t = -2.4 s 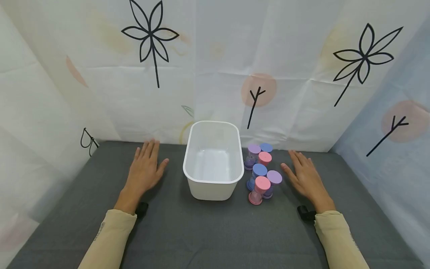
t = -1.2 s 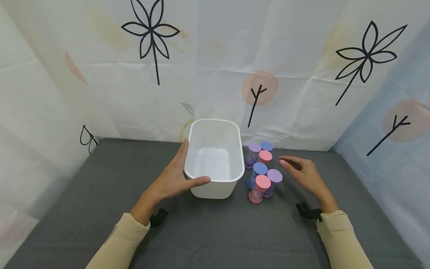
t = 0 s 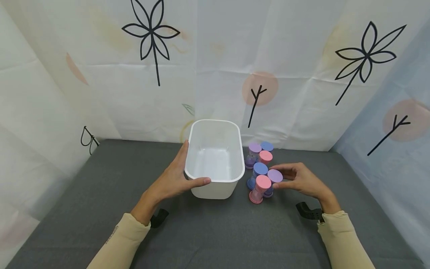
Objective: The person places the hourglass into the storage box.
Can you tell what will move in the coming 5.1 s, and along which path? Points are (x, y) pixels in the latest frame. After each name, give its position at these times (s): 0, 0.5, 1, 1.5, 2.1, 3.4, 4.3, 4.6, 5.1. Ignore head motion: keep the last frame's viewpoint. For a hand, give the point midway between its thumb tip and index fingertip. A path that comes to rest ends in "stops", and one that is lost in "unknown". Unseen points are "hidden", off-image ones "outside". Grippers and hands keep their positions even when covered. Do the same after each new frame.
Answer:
purple hourglass: (272, 183) (274, 181) (286, 172) (296, 144) (255, 120) (205, 136) (208, 146) (204, 146) (204, 145)
right hand: (271, 179) (274, 177) (290, 167) (302, 138) (256, 107) (196, 125) (200, 139) stops

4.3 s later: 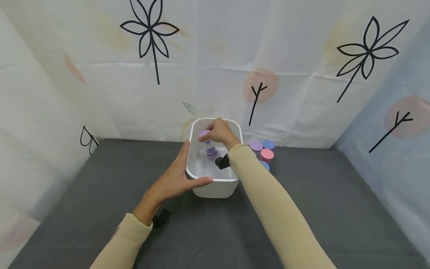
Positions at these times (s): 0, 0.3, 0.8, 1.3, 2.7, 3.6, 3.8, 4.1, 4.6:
right hand: (200, 137) (201, 138) (202, 137) (203, 135) (235, 124) (272, 149) (274, 150) (274, 153) (273, 161)

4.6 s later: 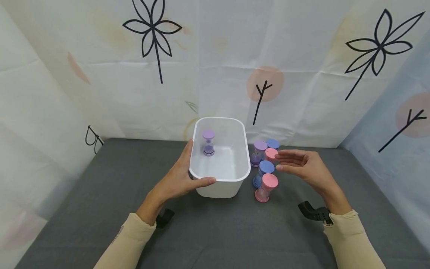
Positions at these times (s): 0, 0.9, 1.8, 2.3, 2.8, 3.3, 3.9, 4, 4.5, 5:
pink hourglass: (266, 188) (265, 188) (273, 185) (295, 165) (265, 146) (230, 133) (210, 142) (209, 144) (211, 150) (213, 153)
right hand: (278, 161) (268, 185) (277, 179) (298, 152) (264, 131) (221, 120) (198, 132) (197, 134) (199, 143) (202, 148)

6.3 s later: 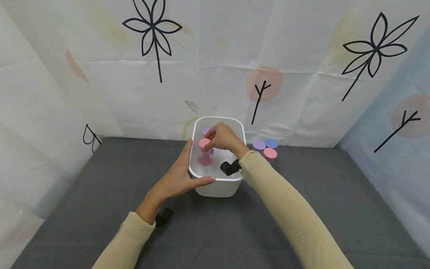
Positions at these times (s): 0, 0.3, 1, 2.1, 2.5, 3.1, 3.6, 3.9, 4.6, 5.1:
blue hourglass: (260, 176) (260, 176) (260, 176) (260, 176) (260, 176) (260, 176) (261, 173) (262, 174) (288, 155) (280, 159)
right hand: (203, 144) (202, 140) (205, 129) (258, 144) (266, 155) (261, 163) (261, 169) (262, 169) (288, 143) (277, 147)

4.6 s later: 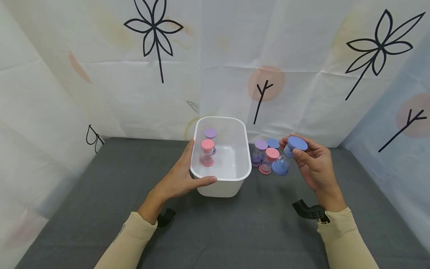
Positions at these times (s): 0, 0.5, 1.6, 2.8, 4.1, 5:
blue hourglass: (289, 156) (281, 160) (227, 133) (212, 154) (206, 162) (207, 163)
right hand: (290, 143) (279, 147) (214, 125) (198, 152) (202, 160) (198, 149)

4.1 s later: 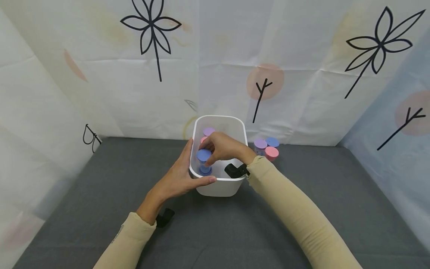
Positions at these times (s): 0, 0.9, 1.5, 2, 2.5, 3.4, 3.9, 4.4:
right hand: (201, 159) (197, 148) (207, 131) (244, 137) (266, 148) (280, 147) (276, 152) (270, 154)

